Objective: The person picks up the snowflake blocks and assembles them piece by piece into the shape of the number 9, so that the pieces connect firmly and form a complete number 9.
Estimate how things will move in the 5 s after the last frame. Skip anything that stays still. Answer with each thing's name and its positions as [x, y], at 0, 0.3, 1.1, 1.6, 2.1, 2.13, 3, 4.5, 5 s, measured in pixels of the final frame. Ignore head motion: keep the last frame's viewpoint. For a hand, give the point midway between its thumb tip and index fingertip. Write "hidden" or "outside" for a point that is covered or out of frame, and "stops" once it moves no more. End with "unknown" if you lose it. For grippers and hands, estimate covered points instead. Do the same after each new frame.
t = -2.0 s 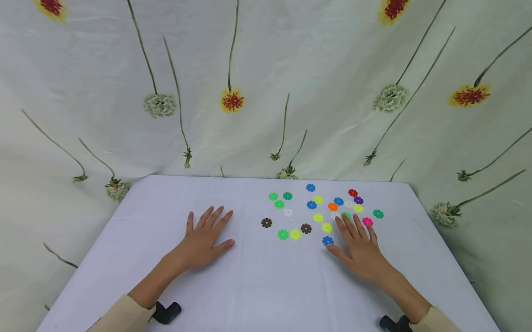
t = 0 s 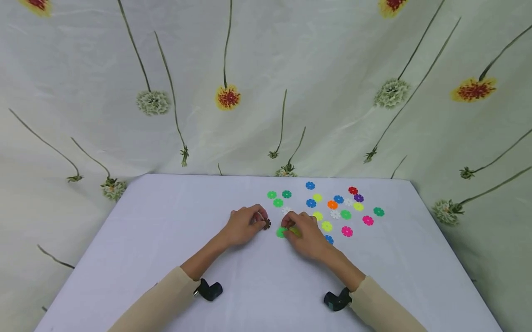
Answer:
brown snowflake block: [267, 224] [265, 227] [269, 233] [271, 237] [273, 242] stops
left hand: [255, 220] [252, 224] [257, 230] [259, 233] [261, 238] stops

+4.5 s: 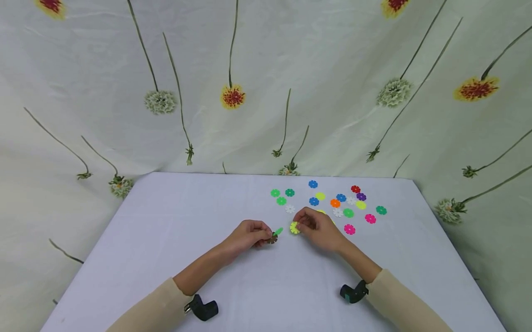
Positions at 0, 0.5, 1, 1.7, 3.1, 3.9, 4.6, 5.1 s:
brown snowflake block: [274, 238] [274, 238] [271, 236] [272, 237] [277, 245] [267, 247] stops
light green snowflake block: [279, 231] [279, 231] [276, 231] [277, 232] [282, 237] [271, 239] stops
yellow snowflake block: [294, 228] [292, 226] [289, 230] [286, 229] [287, 231] [277, 232] stops
right hand: [285, 224] [281, 222] [279, 225] [277, 227] [279, 230] [279, 216] [280, 208] [277, 207]

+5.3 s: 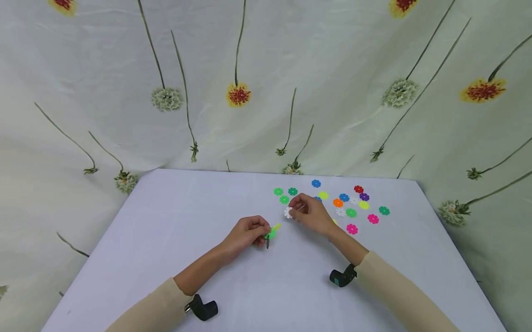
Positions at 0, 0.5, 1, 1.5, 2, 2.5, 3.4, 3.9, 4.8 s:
brown snowflake block: [268, 243] [266, 243] [267, 244] [269, 246] [272, 248] [280, 250] [282, 258] [273, 258] [271, 259]
light green snowflake block: [272, 235] [270, 235] [270, 237] [272, 238] [276, 240] [279, 240] [275, 248] [265, 249] [263, 250]
yellow snowflake block: [276, 228] [275, 228] [275, 228] [277, 232] [281, 234] [282, 232] [277, 239] [267, 240] [265, 241]
white snowflake block: [288, 212] [287, 222] [284, 224] [285, 226] [288, 228] [286, 224] [279, 230] [269, 231] [267, 232]
right hand: [279, 208] [277, 217] [275, 219] [275, 222] [276, 223] [279, 219] [271, 221] [272, 201] [275, 198]

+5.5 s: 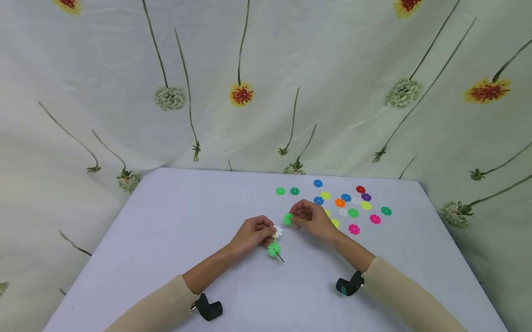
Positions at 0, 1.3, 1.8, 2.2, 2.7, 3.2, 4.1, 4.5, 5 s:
light green snowflake block: [274, 249] [271, 252] [276, 254] [276, 252] [266, 254] [265, 255] [266, 256] [268, 256] [273, 256]
light green snowflake block: [288, 219] [283, 231] [286, 232] [283, 228] [275, 229] [274, 229] [275, 231] [277, 231] [281, 231]
light green snowflake block: [280, 191] [280, 191] [280, 191] [280, 191] [280, 191] [280, 191] [279, 191] [284, 199] [285, 216]
right hand: [281, 215] [275, 228] [277, 229] [275, 225] [273, 209] [272, 193] [269, 190] [273, 198] [275, 212]

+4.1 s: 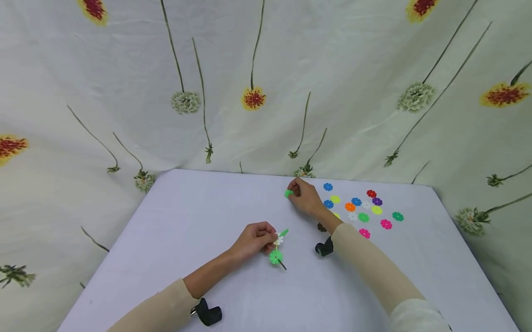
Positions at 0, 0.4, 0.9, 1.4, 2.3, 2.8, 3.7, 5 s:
white snowflake block: [279, 240] [281, 240] [285, 240] [284, 239] [288, 243] [288, 244] stops
light green snowflake block: [284, 232] [286, 233] [290, 233] [289, 233] [294, 236] [294, 240] stops
light green snowflake block: [288, 193] [294, 201] [295, 218] [296, 226] [300, 233] [301, 237] stops
left hand: [266, 237] [269, 238] [272, 237] [272, 236] [277, 238] stops
right hand: [279, 192] [283, 200] [285, 214] [286, 221] [290, 227] [291, 231] stops

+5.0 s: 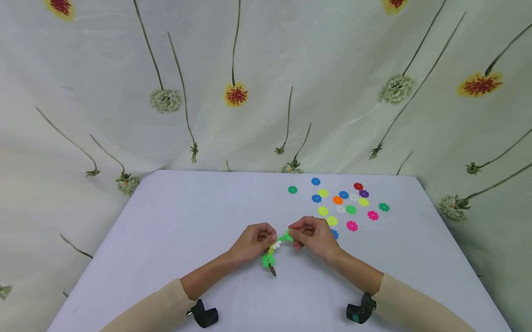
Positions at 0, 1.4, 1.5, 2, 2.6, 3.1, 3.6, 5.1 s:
brown snowflake block: [273, 270] [274, 273] [273, 275] [288, 270] [296, 274] [290, 270] [285, 272] [289, 271]
light green snowflake block: [268, 261] [269, 263] [269, 264] [279, 263] [285, 271] [279, 267] stops
yellow snowflake block: [271, 251] [274, 254] [274, 254] [278, 253] [281, 261] [274, 258] stops
white snowflake block: [277, 244] [280, 248] [280, 249] [277, 245] [276, 252] [269, 250] stops
light green snowflake block: [283, 239] [286, 242] [286, 244] [282, 236] [280, 239] [270, 238] [265, 242] [268, 242]
light green snowflake block: [289, 236] [292, 241] [292, 242] [287, 229] [282, 232] [275, 232] [269, 235] [272, 235]
dark green snowflake block: [293, 189] [293, 189] [293, 189] [293, 189] [293, 189] [293, 189] [291, 190] [285, 209]
left hand: [267, 238] [272, 243] [271, 243] [265, 240] [270, 232] [262, 230] stops
right hand: [278, 230] [281, 236] [280, 236] [278, 222] [274, 228] [273, 213] [279, 191] [276, 207]

